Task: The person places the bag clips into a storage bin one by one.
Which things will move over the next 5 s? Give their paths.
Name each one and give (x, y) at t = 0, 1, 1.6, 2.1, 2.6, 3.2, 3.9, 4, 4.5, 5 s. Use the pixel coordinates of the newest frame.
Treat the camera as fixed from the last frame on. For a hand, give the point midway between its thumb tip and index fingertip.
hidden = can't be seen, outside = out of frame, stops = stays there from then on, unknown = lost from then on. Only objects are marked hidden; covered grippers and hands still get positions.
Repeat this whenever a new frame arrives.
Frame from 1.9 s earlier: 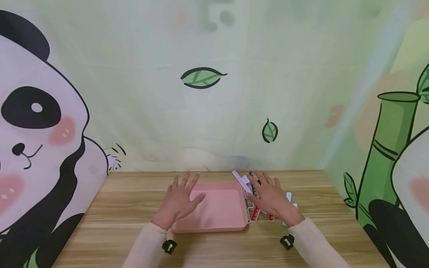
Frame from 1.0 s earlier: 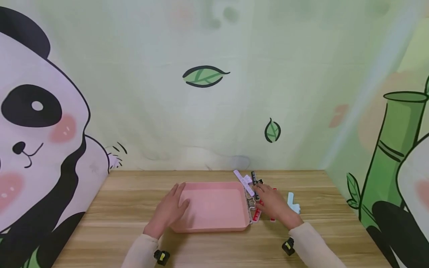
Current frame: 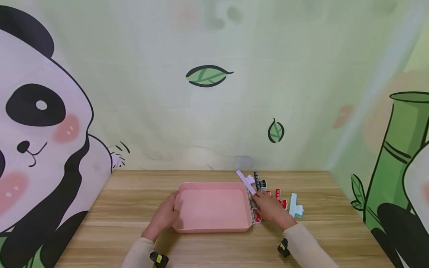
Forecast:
gray bag clip: (252, 205) (252, 205) (255, 201) (256, 197) (251, 193) (241, 191) (224, 193) (222, 193) (213, 195) (203, 199)
right hand: (247, 197) (247, 196) (251, 192) (252, 188) (248, 186) (237, 185) (223, 186) (222, 186) (213, 188) (205, 191)

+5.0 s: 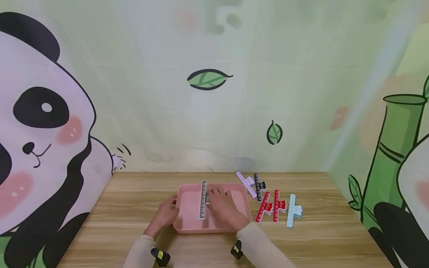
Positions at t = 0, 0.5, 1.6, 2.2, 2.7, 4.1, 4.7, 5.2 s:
gray bag clip: (204, 199) (199, 205) (189, 210) stops
right hand: (205, 192) (200, 196) (192, 202) (190, 202) (192, 197) (224, 193) (242, 189) (254, 192)

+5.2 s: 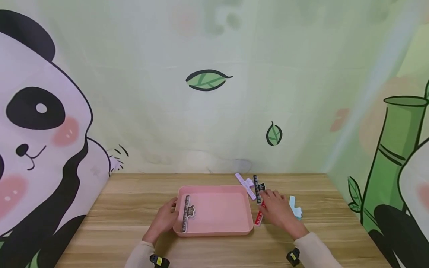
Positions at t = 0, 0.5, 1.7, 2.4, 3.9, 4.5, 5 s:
red bag clip: (261, 213) (261, 213) (263, 210) (264, 206) (245, 198) (229, 197) (218, 199)
right hand: (253, 194) (256, 197) (259, 202) (261, 198) (243, 190) (227, 189) (218, 192)

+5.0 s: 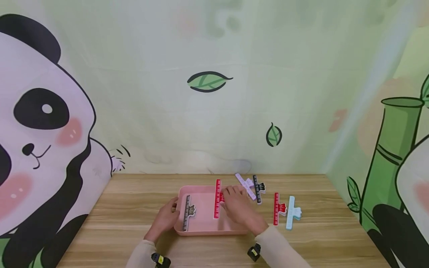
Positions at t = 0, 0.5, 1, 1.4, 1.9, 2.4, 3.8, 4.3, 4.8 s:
red bag clip: (219, 198) (212, 203) (205, 208) (202, 212) (200, 212) stops
right hand: (218, 191) (212, 197) (206, 200) (204, 203) (201, 205) (199, 205) (210, 198) (223, 195) (240, 193)

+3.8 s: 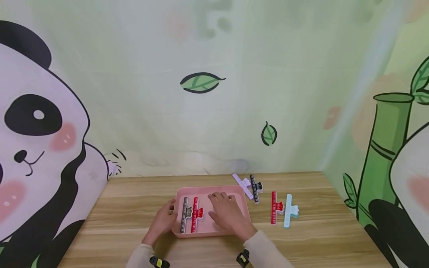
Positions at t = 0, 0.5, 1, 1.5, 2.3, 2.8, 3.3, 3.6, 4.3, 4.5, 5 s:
red bag clip: (276, 208) (276, 208) (276, 208) (276, 208) (276, 208) (275, 207) (275, 207) (274, 206) (272, 201) (269, 201) (261, 199)
right hand: (207, 199) (220, 196) (237, 193) (252, 193) (269, 194) (270, 201) (270, 201) (270, 200) (268, 195) (265, 194) (257, 193)

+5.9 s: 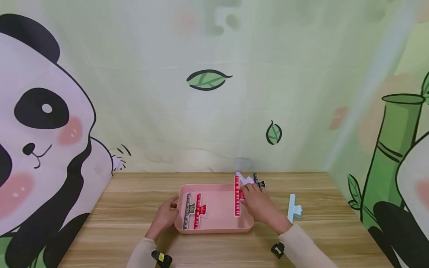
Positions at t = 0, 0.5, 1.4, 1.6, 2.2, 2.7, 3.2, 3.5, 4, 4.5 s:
red bag clip: (238, 196) (227, 197) (212, 209) stops
right hand: (236, 188) (226, 190) (212, 201) (210, 202) (209, 203) (209, 201) (213, 199) (218, 197) (228, 195) (240, 194)

